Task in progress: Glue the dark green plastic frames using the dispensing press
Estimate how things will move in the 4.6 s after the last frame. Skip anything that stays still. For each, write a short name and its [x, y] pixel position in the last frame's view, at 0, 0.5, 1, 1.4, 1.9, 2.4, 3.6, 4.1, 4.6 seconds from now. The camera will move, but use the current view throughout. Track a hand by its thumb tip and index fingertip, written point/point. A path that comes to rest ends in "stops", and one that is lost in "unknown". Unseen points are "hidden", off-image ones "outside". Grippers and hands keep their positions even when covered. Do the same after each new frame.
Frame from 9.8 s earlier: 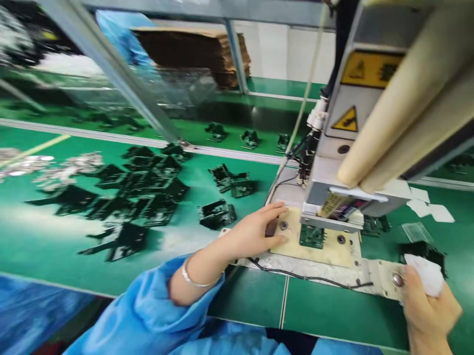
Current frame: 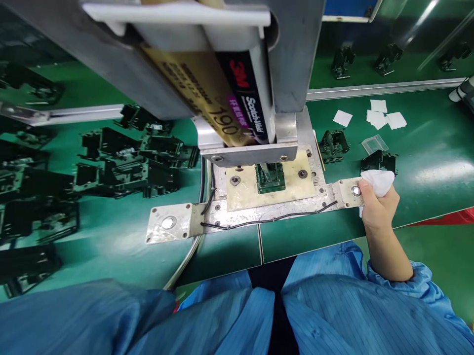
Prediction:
dark green plastic frame: [270, 177] [270, 177] [270, 177] [270, 177] [270, 177] [270, 177] hidden hidden [171, 63]
dark green plastic frame: [142, 119] [142, 119] [142, 119] [142, 119] [142, 119] [142, 119] [142, 119] [134, 116] [125, 113]

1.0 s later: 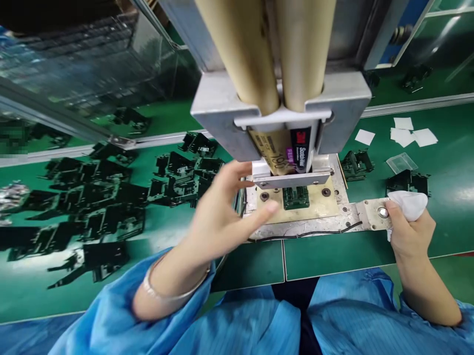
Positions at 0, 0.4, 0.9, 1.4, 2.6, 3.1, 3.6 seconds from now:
dark green plastic frame: [295, 197] [295, 197] [295, 197] [295, 197] hidden hidden [225, 102]
dark green plastic frame: [199, 145] [199, 145] [199, 145] [199, 145] [199, 145] [194, 143] [190, 140]

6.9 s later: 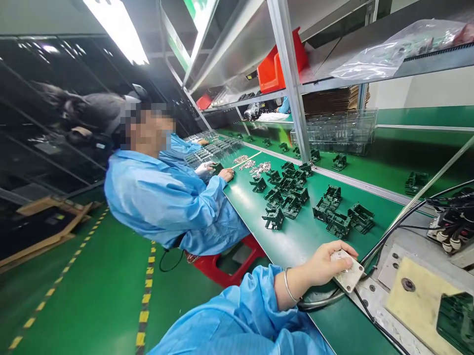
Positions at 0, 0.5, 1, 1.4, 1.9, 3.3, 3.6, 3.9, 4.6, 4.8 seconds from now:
left hand: [355, 263]/[356, 258] [355, 263]/[355, 258] [356, 256]/[353, 252] [360, 253]/[351, 248] [356, 256]/[349, 247] [352, 253]/[347, 246] [352, 254]/[348, 247] stops

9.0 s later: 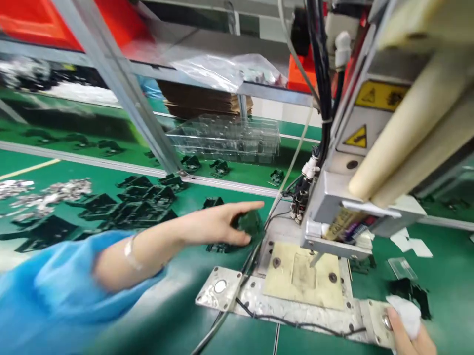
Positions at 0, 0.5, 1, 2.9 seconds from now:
dark green plastic frame: [250, 226] [305, 272] [306, 269] [306, 269]
left hand: [253, 236]/[265, 202] [317, 289]/[314, 261] [269, 277]/[265, 242] [229, 283]/[235, 272]

